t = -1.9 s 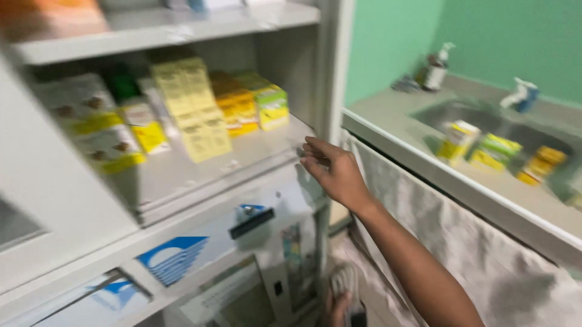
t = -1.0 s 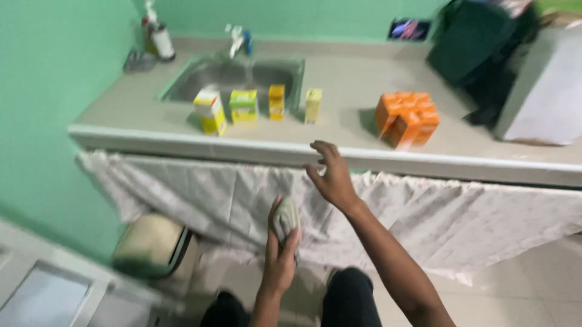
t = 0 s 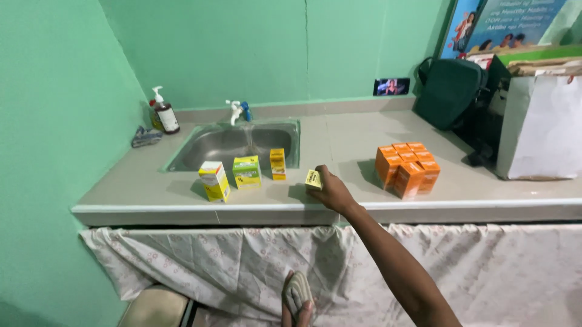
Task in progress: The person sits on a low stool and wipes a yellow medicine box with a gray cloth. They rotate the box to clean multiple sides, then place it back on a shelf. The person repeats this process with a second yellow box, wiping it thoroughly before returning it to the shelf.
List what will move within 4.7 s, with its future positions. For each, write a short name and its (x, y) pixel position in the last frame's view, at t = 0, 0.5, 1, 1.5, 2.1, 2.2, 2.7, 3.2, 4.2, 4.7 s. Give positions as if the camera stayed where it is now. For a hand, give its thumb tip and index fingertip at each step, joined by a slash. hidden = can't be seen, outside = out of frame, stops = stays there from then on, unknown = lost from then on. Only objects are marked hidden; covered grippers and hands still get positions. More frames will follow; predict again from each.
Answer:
pale yellow medicine box: (314, 180) outside outside outside outside outside outside outside outside outside
folded gray cloth: (298, 294) (344, 319) outside outside outside outside outside outside outside outside
left hand: (308, 310)/(291, 280) outside/(340, 294) outside outside outside outside outside outside outside outside
right hand: (310, 194)/(317, 173) outside/(382, 278) outside outside outside outside outside outside outside outside

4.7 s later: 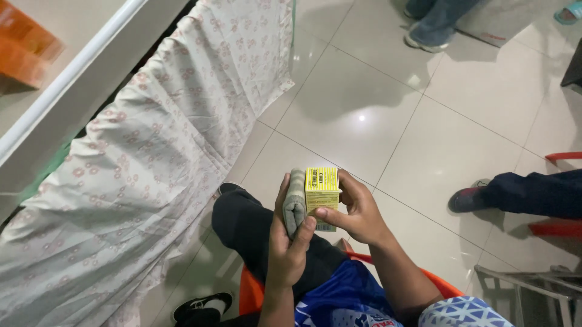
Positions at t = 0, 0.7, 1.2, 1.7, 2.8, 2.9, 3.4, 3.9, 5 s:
pale yellow medicine box: (322, 194) (257, 227) (230, 233) (226, 239) (226, 247) (222, 245) (218, 248) (213, 264) (237, 278)
folded gray cloth: (295, 202) (226, 244) (195, 257) (187, 262) (192, 262) (191, 260) (190, 267) (184, 283) outside
left hand: (312, 223)/(289, 179) (246, 264)/(217, 221) (217, 273)/(181, 237) (213, 273)/(170, 243) (207, 274)/(188, 256) (206, 275)/(186, 256) (200, 279)/(183, 260) (194, 294)/(178, 271) outside
right hand: (318, 213)/(315, 181) (257, 247)/(249, 216) (232, 252)/(217, 224) (233, 258)/(212, 227) (236, 268)/(209, 243) (234, 265)/(208, 238) (230, 266)/(206, 242) (228, 283)/(201, 259) (249, 307)/(207, 268)

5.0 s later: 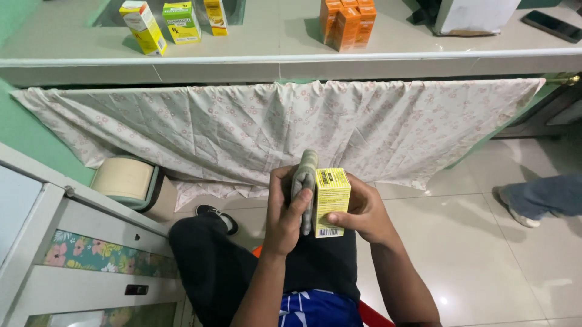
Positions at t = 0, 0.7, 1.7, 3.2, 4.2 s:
pale yellow medicine box: (332, 201) (331, 190) (327, 182) (330, 182) (323, 182)
left hand: (309, 192)/(301, 172) (317, 199)/(305, 180) (315, 198)/(302, 174) (313, 192)/(305, 183) (313, 195)/(297, 184)
right hand: (322, 218)/(325, 182) (326, 210)/(327, 176) (317, 203)/(322, 175) (323, 197)/(325, 172) (315, 200)/(318, 171)

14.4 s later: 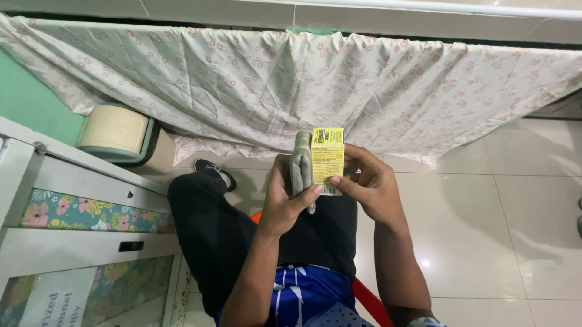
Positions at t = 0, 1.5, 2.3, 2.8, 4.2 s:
pale yellow medicine box: (327, 160) (316, 168) (316, 166) (317, 165) (321, 168)
folded gray cloth: (301, 164) (285, 159) (285, 160) (289, 161) (294, 163)
left hand: (319, 185)/(301, 170) (296, 178)/(291, 159) (295, 173)/(290, 140) (298, 170)/(288, 138) (302, 172)/(296, 140)
right hand: (328, 182)/(334, 149) (317, 194)/(323, 159) (315, 187)/(322, 155) (316, 187)/(322, 153) (321, 186)/(329, 154)

